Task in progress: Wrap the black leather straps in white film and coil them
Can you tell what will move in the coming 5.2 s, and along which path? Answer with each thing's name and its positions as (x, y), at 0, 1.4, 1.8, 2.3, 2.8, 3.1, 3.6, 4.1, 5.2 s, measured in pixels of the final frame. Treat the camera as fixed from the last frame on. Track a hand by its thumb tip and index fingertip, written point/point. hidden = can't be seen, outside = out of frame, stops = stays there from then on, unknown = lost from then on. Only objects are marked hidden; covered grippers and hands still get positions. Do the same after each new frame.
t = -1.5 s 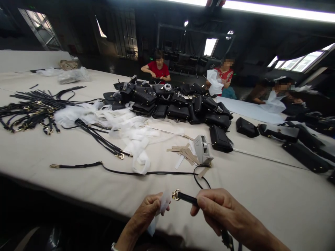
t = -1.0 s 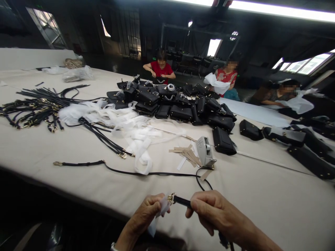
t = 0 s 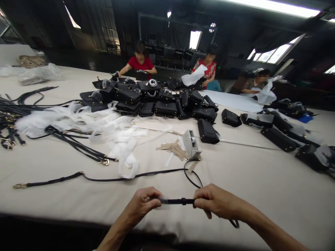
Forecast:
black leather strap with gold clasps: (209, 202) (207, 195) (211, 213) (211, 200) (214, 204) (209, 202) (213, 202) (208, 213) (124, 242)
white film sleeve: (163, 202) (171, 214) (162, 209) (164, 223) (186, 231) (194, 228) (205, 234) outside hidden
left hand: (159, 202)/(161, 202) (172, 216)/(171, 219) (165, 212)/(166, 213) (170, 224)/(171, 220) (192, 242)/(188, 207) (191, 226)/(191, 228) (203, 221)/(199, 230) (183, 243)/(184, 250) outside
right hand: (198, 203)/(200, 213) (189, 221)/(184, 222) (187, 214)/(186, 216) (184, 224)/(180, 225) (197, 240)/(186, 236) (201, 234)/(203, 233) (215, 231)/(216, 235) outside/(194, 240) (161, 218)/(171, 195)

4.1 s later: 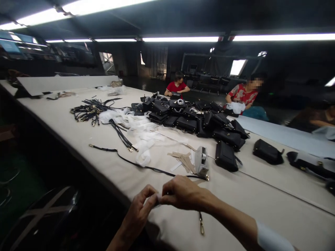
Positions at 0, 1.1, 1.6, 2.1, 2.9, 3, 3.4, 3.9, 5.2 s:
black leather strap with gold clasps: (181, 190) (132, 152) (159, 141) (153, 146) (170, 154) (172, 154) (164, 169) (164, 156) (158, 163)
white film sleeve: (157, 201) (96, 186) (121, 159) (148, 151) (170, 157) (170, 160) (163, 170) (162, 159) (158, 163)
left hand: (157, 193)/(157, 203) (105, 153)/(107, 161) (130, 145)/(132, 152) (174, 116)/(178, 122) (171, 167)/(177, 172) (174, 167)/(181, 172) (155, 178)/(156, 175) (163, 160)/(168, 169) (162, 160)/(159, 166)
right hand: (163, 202)/(165, 201) (146, 150)/(156, 152) (185, 133)/(189, 142) (161, 120)/(163, 111) (176, 138)/(171, 140) (173, 139)/(172, 136) (170, 174)/(166, 176) (170, 139)/(164, 141) (166, 153)/(162, 167)

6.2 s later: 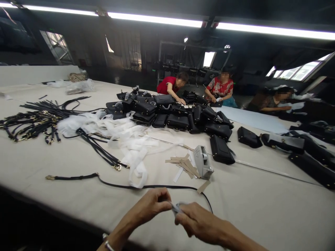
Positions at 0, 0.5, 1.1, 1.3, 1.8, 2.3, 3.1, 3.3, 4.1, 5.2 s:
black leather strap with gold clasps: (178, 209) (187, 178) (186, 197) (189, 206) (200, 233) (181, 205) (179, 202) (178, 204) (184, 204) (184, 209)
white film sleeve: (178, 209) (187, 177) (186, 196) (189, 205) (199, 233) (181, 204) (179, 202) (178, 204) (185, 204) (184, 208)
brown paper strip: (203, 187) (203, 187) (203, 187) (203, 187) (203, 187) (203, 187) (203, 187) (203, 187) (202, 183) (176, 206)
left hand: (170, 209)/(171, 208) (177, 189)/(180, 193) (175, 219)/(177, 205) (178, 214)/(178, 214) (198, 238)/(194, 227) (184, 223)/(186, 225) (185, 218)/(183, 224) (184, 220)/(185, 219) (183, 213)/(186, 217) (183, 216)/(181, 210)
right hand: (176, 216)/(178, 228) (199, 166)/(189, 162) (181, 219)/(182, 206) (181, 224)/(190, 224) (201, 226)/outside (183, 231)/(182, 225) (183, 189)/(180, 179) (178, 195)/(176, 187) (205, 187)/(206, 189) (185, 212)/(185, 219)

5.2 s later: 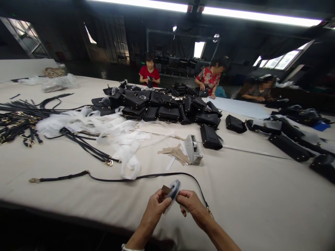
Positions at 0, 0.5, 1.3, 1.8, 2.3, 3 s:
black leather strap with gold clasps: (173, 192) (176, 193) (179, 200) (185, 200) (184, 195) (178, 195)
white film sleeve: (174, 192) (176, 192) (179, 200) (185, 200) (184, 195) (177, 195)
brown paper strip: (166, 190) (171, 201) (173, 201) (180, 202) (179, 202) (173, 197)
left hand: (172, 198)/(172, 194) (177, 203)/(173, 202) (173, 200)/(174, 202) (173, 211)/(182, 198) (183, 199)/(182, 201) (176, 191)/(174, 195)
right hand: (174, 195)/(174, 201) (174, 201)/(173, 203) (179, 201)/(177, 205) (184, 202)/(179, 202) (182, 199)/(180, 204) (199, 150)/(198, 151)

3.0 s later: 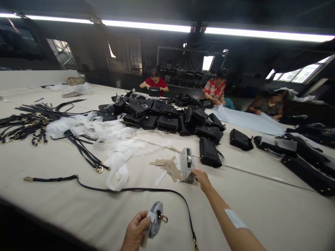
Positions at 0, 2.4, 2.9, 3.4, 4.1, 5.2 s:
black leather strap with gold clasps: (155, 218) hidden (138, 84) hidden hidden hidden
white film sleeve: (155, 218) hidden (138, 84) hidden hidden hidden
white film sleeve: (117, 178) (117, 178) (117, 178) (122, 171) (128, 166) (125, 142)
right hand: (193, 166)/(192, 167) (146, 154)/(147, 151) (161, 123)/(164, 121) (146, 206)/(148, 203) (136, 168)/(135, 170) (123, 120)/(127, 113)

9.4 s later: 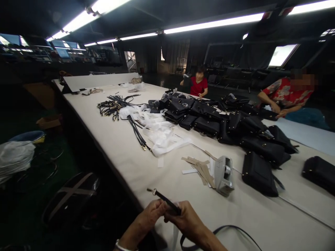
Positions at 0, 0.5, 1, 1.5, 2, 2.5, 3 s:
black leather strap with gold clasps: (191, 241) (192, 229) (184, 213) (175, 215) (165, 230) (171, 227) (169, 222)
white film sleeve: (173, 230) (176, 221) (162, 202) (154, 213) (140, 211) (136, 199) (147, 199)
left hand: (167, 201)/(169, 206) (181, 213)/(182, 215) (151, 213)/(149, 216) (141, 214)/(142, 215) (141, 209)/(139, 216) (125, 192)/(128, 196) (140, 204)/(150, 197)
right hand: (164, 215)/(165, 222) (178, 192)/(176, 192) (180, 180)/(179, 182) (167, 185)/(167, 190) (145, 203)/(150, 184) (153, 212)/(153, 210) (151, 199)/(154, 199)

